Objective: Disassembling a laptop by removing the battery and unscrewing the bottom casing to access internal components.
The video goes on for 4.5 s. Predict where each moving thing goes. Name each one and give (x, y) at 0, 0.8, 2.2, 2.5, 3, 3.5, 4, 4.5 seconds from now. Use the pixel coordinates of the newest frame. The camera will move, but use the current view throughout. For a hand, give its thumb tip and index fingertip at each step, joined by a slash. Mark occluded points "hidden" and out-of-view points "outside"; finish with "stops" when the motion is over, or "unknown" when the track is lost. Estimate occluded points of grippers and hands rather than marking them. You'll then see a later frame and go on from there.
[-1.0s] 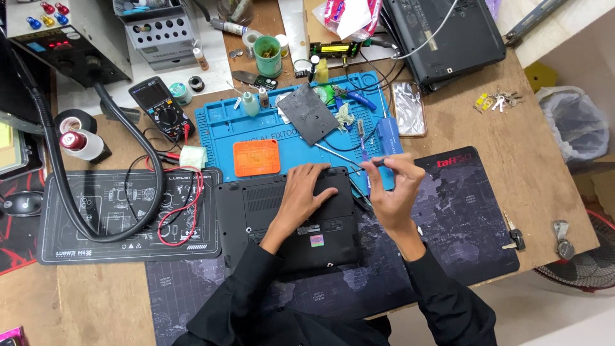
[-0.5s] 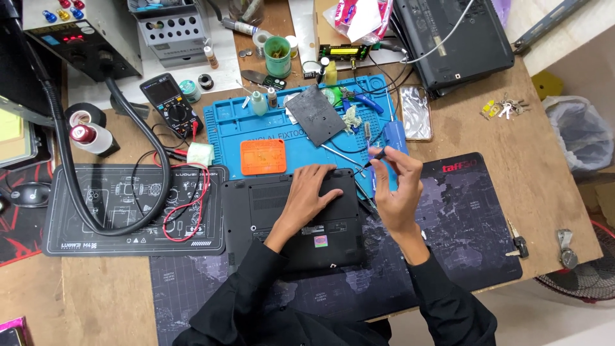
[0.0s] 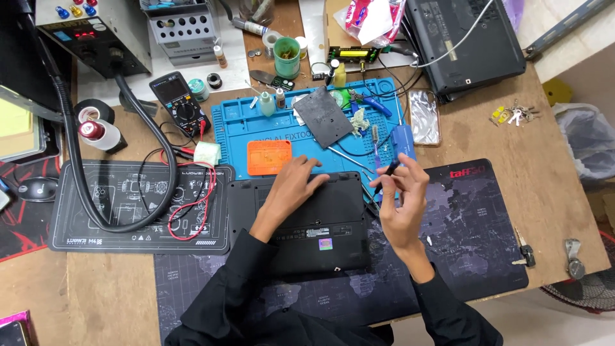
black and blue precision screwdriver: (386, 176) (284, 130) (273, 155) (242, 170) (202, 173) (228, 163) stops
left hand: (327, 178)/(320, 166) (211, 156)/(212, 150) (217, 169)/(216, 170) (218, 176)/(214, 179) (219, 184)/(214, 186) (228, 183)/(222, 185) (223, 184)/(226, 184) (227, 188)/(228, 189)
right hand: (387, 177)/(403, 158) (294, 127)/(298, 121) (285, 152)/(287, 142) (251, 170)/(245, 157) (207, 175)/(204, 168) (239, 157)/(229, 147) (244, 154)/(233, 144) (240, 151)/(235, 142)

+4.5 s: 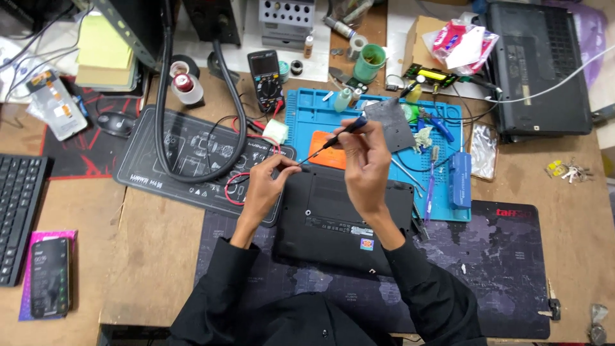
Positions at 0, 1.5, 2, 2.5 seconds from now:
black and blue precision screwdriver: (332, 140) (299, 152) stops
left hand: (300, 166)/(300, 167) (280, 169)/(290, 149) (281, 169)/(291, 151) (285, 173)/(292, 153)
right hand: (345, 133)/(342, 124) (306, 150)/(308, 135) (294, 146)/(301, 131) (296, 145)/(304, 134)

